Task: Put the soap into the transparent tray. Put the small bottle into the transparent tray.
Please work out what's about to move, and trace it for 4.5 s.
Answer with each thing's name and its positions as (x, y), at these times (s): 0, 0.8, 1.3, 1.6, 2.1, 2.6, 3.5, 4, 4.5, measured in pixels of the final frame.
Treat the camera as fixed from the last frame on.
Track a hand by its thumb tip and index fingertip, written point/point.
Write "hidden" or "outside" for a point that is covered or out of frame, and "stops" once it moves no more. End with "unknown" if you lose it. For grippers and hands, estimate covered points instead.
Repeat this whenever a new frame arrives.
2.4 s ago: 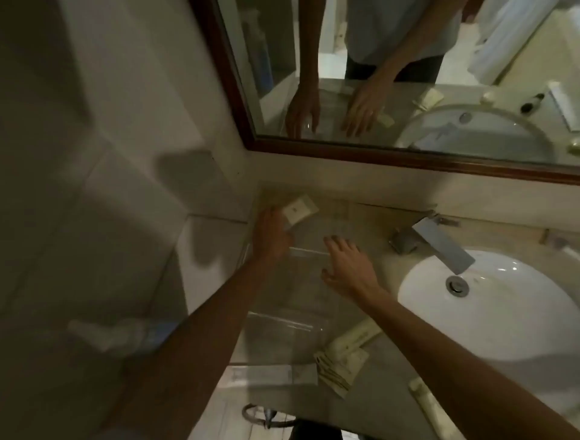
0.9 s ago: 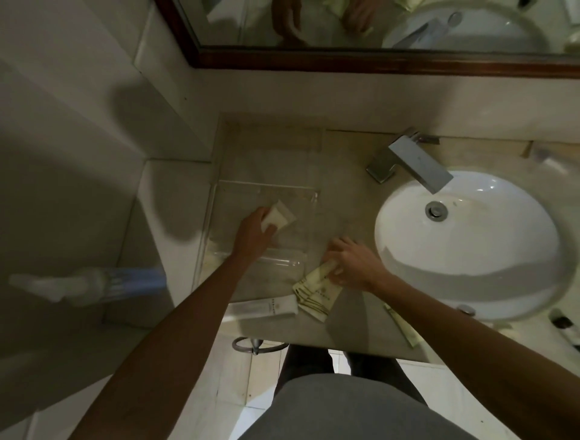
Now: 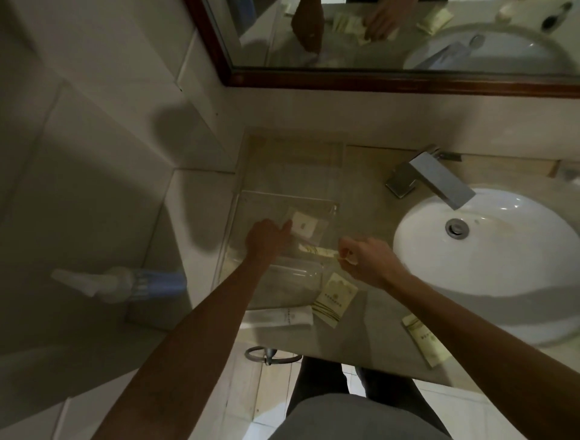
long yellow packet: (317, 250) (279, 245) (265, 250) stops
long yellow packet: hidden hidden hidden outside outside outside outside (513, 263) (318, 265)
small dark bottle with white label: hidden hidden hidden hidden outside outside outside outside (355, 258)
left hand: (290, 221)/(276, 236) (273, 257)/(266, 235) (244, 254)/(254, 241) (327, 247)/(329, 223) (573, 305)/outside outside outside (533, 274)/(515, 247) (316, 264)/(306, 257)
right hand: (342, 260)/(344, 257) (288, 258)/(293, 231) (286, 250)/(278, 243) (349, 246)/(352, 232) outside outside outside outside (356, 270)/(354, 254)

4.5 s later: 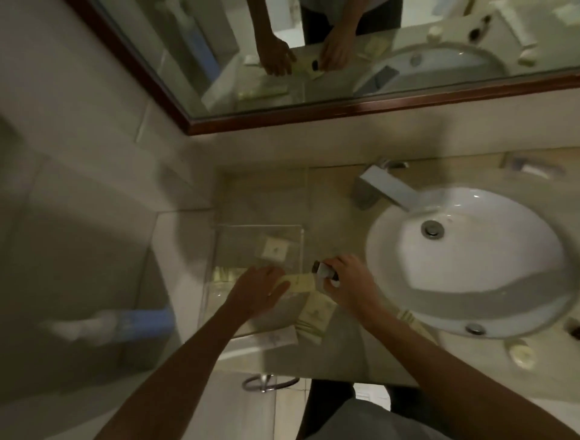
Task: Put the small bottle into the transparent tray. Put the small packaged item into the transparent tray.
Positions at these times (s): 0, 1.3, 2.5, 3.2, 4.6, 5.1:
small square cream packet in clear wrap: (275, 249) (275, 249) (275, 249) (271, 242) (238, 244) (238, 244)
long yellow packet: (295, 283) (255, 271) (255, 252) (258, 268) stops
small dark bottle with white label: (325, 271) (287, 244) (288, 241) (282, 239) (285, 235) (285, 235)
clear packet with grey item: (535, 167) (535, 167) (535, 167) (535, 167) (535, 167) (548, 172)
left hand: (288, 282)/(281, 277) (229, 277)/(236, 267) (238, 254)/(242, 248) (259, 256)/(266, 246) (475, 274)/(498, 262) (540, 187)/(545, 163)
right hand: (328, 283)/(324, 268) (287, 253)/(285, 240) (288, 248)/(287, 235) (286, 245)/(282, 233) (548, 300)/(559, 279) outside

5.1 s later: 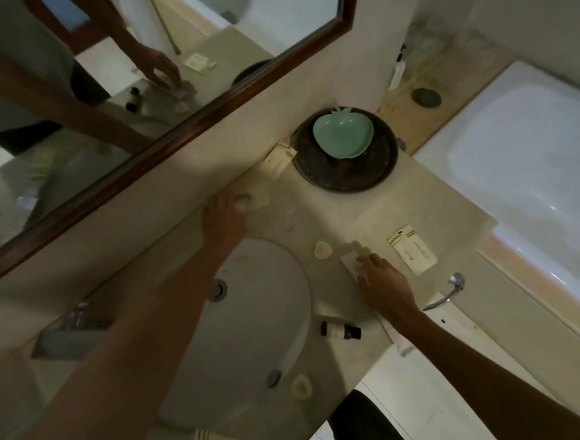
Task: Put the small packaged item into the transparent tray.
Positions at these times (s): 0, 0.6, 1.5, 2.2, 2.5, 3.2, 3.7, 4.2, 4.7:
clear packet with grey item: (243, 200) (284, 219) (128, 416) outside outside outside outside outside outside
round white soap: (323, 249) (324, 251) (204, 369) outside outside outside stops
left hand: (238, 221)/(228, 200) (273, 227)/(273, 208) (147, 428)/(141, 386) outside outside outside outside outside outside
right hand: (359, 275)/(358, 260) (334, 263)/(321, 249) (197, 392)/(197, 359) outside outside outside outside outside outside

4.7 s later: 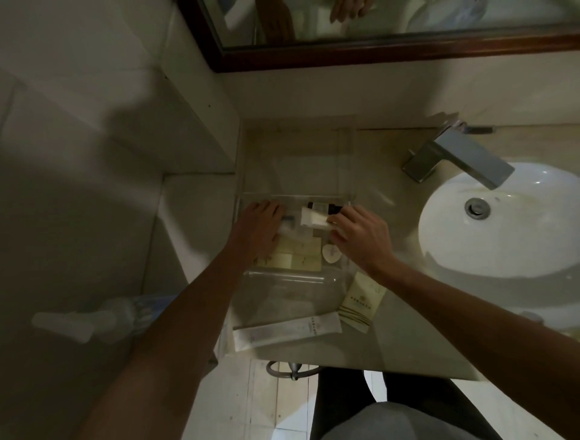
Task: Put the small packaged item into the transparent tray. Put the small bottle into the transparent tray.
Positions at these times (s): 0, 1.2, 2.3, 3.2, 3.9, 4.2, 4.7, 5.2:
small square cream packet in clear wrap: (314, 219) (299, 223) (275, 213) stops
yellow striped sachet: (362, 302) (362, 302) (363, 308) (420, 302) (412, 303) (399, 294) (270, 254) (265, 248)
yellow striped sachet: (469, 318) (469, 318) (469, 318) (469, 327) (419, 302) (403, 292) (271, 252) (267, 246)
left hand: (273, 238)/(278, 214) (291, 239)/(296, 211) (365, 327)/(350, 296) (407, 321)/(404, 288) (410, 332)/(403, 292) (382, 327)/(390, 284) (259, 284)/(262, 243) (252, 271)/(252, 247)
right hand: (332, 232)/(332, 220) (308, 233)/(307, 224) (380, 310)/(364, 287) (486, 366)/(482, 318) (428, 327)/(419, 280) (416, 321)/(408, 278) (275, 272)/(274, 235) (273, 264)/(275, 248)

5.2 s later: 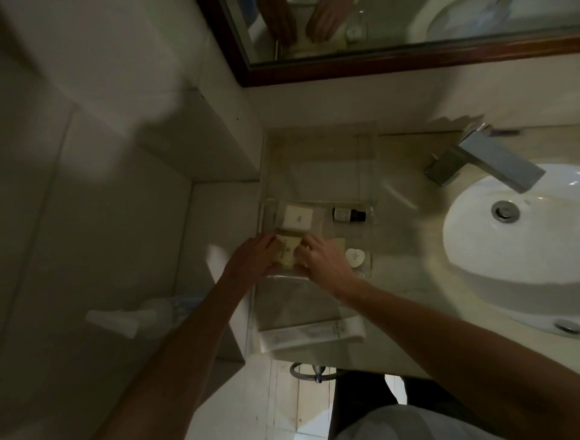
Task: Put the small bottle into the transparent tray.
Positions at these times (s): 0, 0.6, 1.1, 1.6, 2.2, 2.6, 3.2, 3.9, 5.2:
round white soap: outside outside outside outside (374, 264) (334, 256) (341, 256) (351, 240) (355, 243)
small dark bottle with white label: outside outside outside outside (410, 252) (370, 251) (384, 237) (378, 227) (346, 226)
left hand: (276, 274)/(275, 251) (434, 278)/(430, 253) outside outside (391, 277)/(379, 254) (353, 262)/(330, 255) (357, 259)/(337, 250) (351, 237)/(347, 233) (355, 257)/(348, 246)
right hand: (296, 268)/(297, 252) (447, 274)/(452, 254) outside outside (424, 270)/(428, 256) (373, 262)/(376, 249) (386, 248)/(390, 235) (381, 238)/(385, 224) (363, 232)/(365, 229)

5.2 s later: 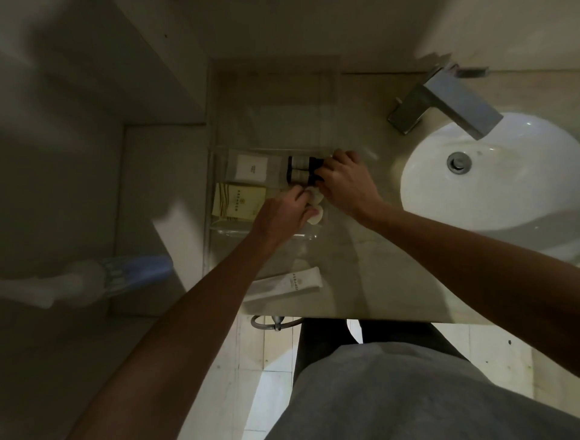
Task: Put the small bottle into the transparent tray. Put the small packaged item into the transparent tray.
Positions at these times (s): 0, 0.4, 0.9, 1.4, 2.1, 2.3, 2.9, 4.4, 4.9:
left hand: (314, 209)/(306, 198) (323, 207)/(308, 170) outside outside outside outside outside outside outside
right hand: (322, 183)/(325, 179) (343, 191)/(352, 161) outside outside outside outside outside outside outside

